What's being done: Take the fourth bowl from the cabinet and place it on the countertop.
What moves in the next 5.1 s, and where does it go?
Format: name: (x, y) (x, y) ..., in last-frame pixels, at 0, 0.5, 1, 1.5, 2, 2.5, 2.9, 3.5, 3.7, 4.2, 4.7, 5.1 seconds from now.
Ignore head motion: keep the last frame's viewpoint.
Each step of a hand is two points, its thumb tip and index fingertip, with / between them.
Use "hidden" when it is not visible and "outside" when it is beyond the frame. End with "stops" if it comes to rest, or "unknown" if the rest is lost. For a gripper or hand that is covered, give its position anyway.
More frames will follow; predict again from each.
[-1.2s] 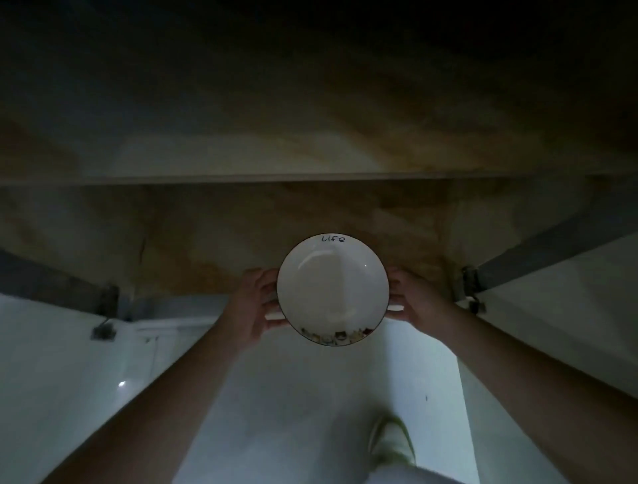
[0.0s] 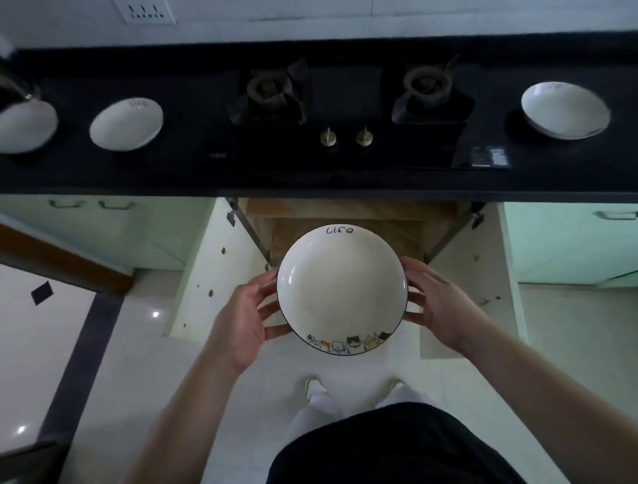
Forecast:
white shallow bowl with cat pattern: (342, 289) (436, 295) (465, 373) outside outside outside outside outside outside outside outside outside
left hand: (267, 280)/(287, 270) (319, 301)/(342, 276) (346, 351)/(366, 329) (532, 427)/(556, 400) outside outside outside outside outside outside outside outside
right hand: (401, 272)/(391, 260) (519, 262)/(498, 242) (582, 352)/(561, 323) outside outside outside outside outside outside outside outside outside

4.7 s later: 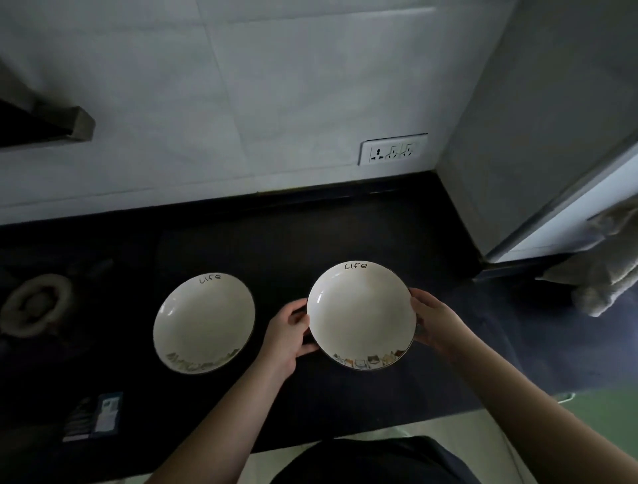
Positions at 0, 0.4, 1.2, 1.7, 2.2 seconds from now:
white shallow bowl with cat pattern: (361, 315) (371, 299) stops
left hand: (311, 313)/(308, 297) (321, 302)/(320, 288) (327, 301)/(327, 285) (319, 304)/(315, 294) (330, 303)/(323, 292)
right hand: (407, 297)/(398, 290) (410, 280)/(404, 275) (415, 278)/(408, 275) (420, 291)/(413, 284) (426, 294)/(414, 288)

